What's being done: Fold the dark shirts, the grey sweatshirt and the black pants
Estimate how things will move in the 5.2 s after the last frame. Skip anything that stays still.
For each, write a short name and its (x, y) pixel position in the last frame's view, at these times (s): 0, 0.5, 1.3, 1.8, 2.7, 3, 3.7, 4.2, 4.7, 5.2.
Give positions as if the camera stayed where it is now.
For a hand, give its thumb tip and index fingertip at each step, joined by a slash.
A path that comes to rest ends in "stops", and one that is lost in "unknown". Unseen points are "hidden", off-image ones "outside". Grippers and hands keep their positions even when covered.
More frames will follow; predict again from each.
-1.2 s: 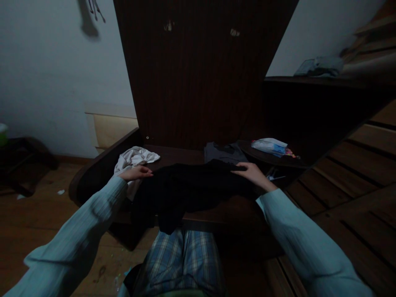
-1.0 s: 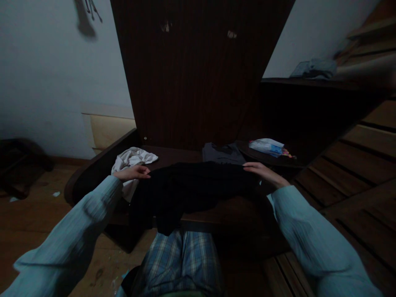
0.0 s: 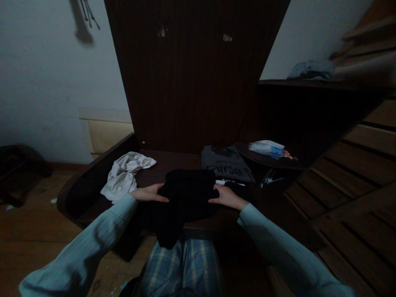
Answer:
black T-shirt: (184, 198) (193, 233) (201, 214) (183, 205) (182, 215) (187, 208) (185, 203) (186, 204) (184, 206) (181, 206)
left hand: (169, 201)/(174, 192) (158, 181)/(159, 182) (148, 175)/(144, 175) (120, 141)/(121, 142) (152, 160)/(152, 160) (166, 160)/(166, 157) (157, 149)/(157, 147) (169, 156)/(166, 145) (166, 167)/(165, 164) (132, 205)/(124, 210)
right hand: (209, 201)/(211, 193) (233, 182)/(229, 182) (261, 140)/(264, 146) (246, 148)/(244, 146) (218, 157)/(219, 156) (211, 156)/(211, 155) (215, 145)/(213, 144) (204, 151)/(206, 143) (204, 156)/(204, 153) (236, 204)/(241, 212)

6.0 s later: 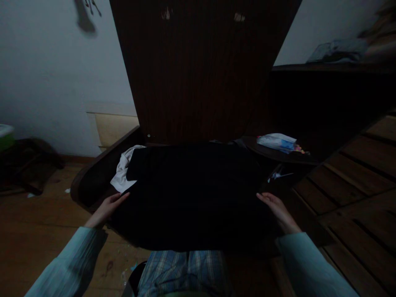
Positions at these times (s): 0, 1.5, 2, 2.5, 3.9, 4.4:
right hand: (258, 194)/(261, 198) (183, 166)/(183, 168) (188, 160)/(186, 163) (187, 165)/(183, 162) (165, 157)/(163, 150) (171, 159)/(175, 159)

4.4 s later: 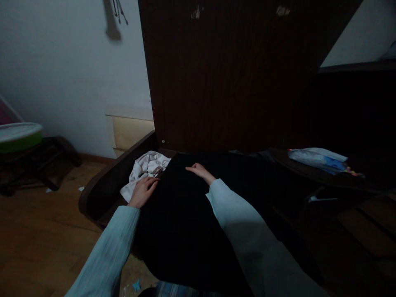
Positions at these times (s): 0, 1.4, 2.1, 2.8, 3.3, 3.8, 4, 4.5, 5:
black T-shirt: (207, 219) (209, 218) (209, 215) (213, 216) (214, 218) (216, 219) (217, 219) (212, 219) (217, 220)
left hand: (157, 182)/(160, 180) (154, 181)/(158, 183) (189, 173)/(189, 168) (194, 176)/(191, 168) (194, 176)/(191, 168) (194, 176)/(191, 168) (197, 177)/(195, 170) (258, 194)/(259, 183) (240, 170)/(241, 170)
right hand: (186, 168)/(190, 169) (179, 188)/(176, 184) (185, 187)/(184, 178) (291, 188)/(284, 191) (301, 190)/(303, 199) unknown

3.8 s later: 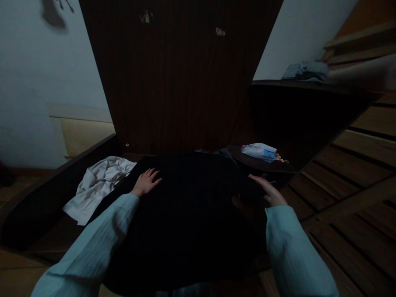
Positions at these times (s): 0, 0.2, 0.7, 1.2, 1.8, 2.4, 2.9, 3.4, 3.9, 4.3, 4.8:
left hand: (160, 179)/(158, 171) (163, 180)/(162, 172) (215, 188)/(217, 178) (200, 167)/(203, 168) (207, 165)/(208, 166) (197, 170)/(194, 173) (189, 174)/(186, 177) (198, 163)/(198, 158) (203, 159)/(209, 156) stops

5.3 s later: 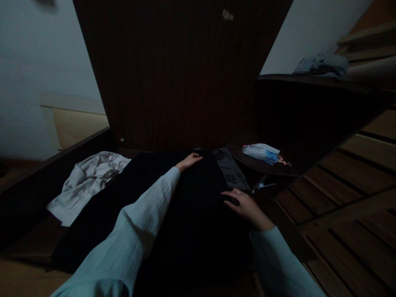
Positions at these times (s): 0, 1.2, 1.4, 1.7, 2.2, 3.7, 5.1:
black T-shirt: (174, 221) (173, 217) (174, 217) (173, 218) (172, 219) (167, 219) (165, 222)
left hand: (202, 158)/(201, 157) (179, 170)/(180, 167) (179, 171)/(181, 171) (179, 171)/(180, 171) (179, 173)/(180, 171) (176, 178)/(180, 177) (122, 183)/(120, 178)
right hand: (227, 198)/(222, 194) (210, 155)/(209, 156) (209, 156)/(210, 155) (209, 156)/(209, 155) (211, 155)/(213, 147) (190, 165)/(196, 159) (188, 169)/(195, 161)

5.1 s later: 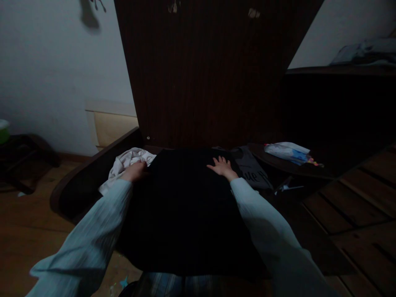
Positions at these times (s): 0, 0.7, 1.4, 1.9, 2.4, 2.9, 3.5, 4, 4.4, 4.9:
left hand: (150, 174)/(148, 170) (187, 181)/(186, 179) (190, 175)/(189, 175) (189, 174)/(189, 175) (193, 180)/(199, 174) (193, 180)/(198, 174) (190, 178)/(190, 169) (188, 176)/(190, 175) (170, 188)/(177, 178) (139, 187)/(140, 180)
right hand: (207, 165)/(214, 158) (205, 188)/(202, 179) (206, 186)/(204, 185) (205, 186)/(202, 187) (228, 194)/(221, 190) (246, 194)/(242, 189) (246, 181)/(241, 180) (192, 176)/(190, 172) (191, 177)/(188, 173) (187, 175)/(188, 175)

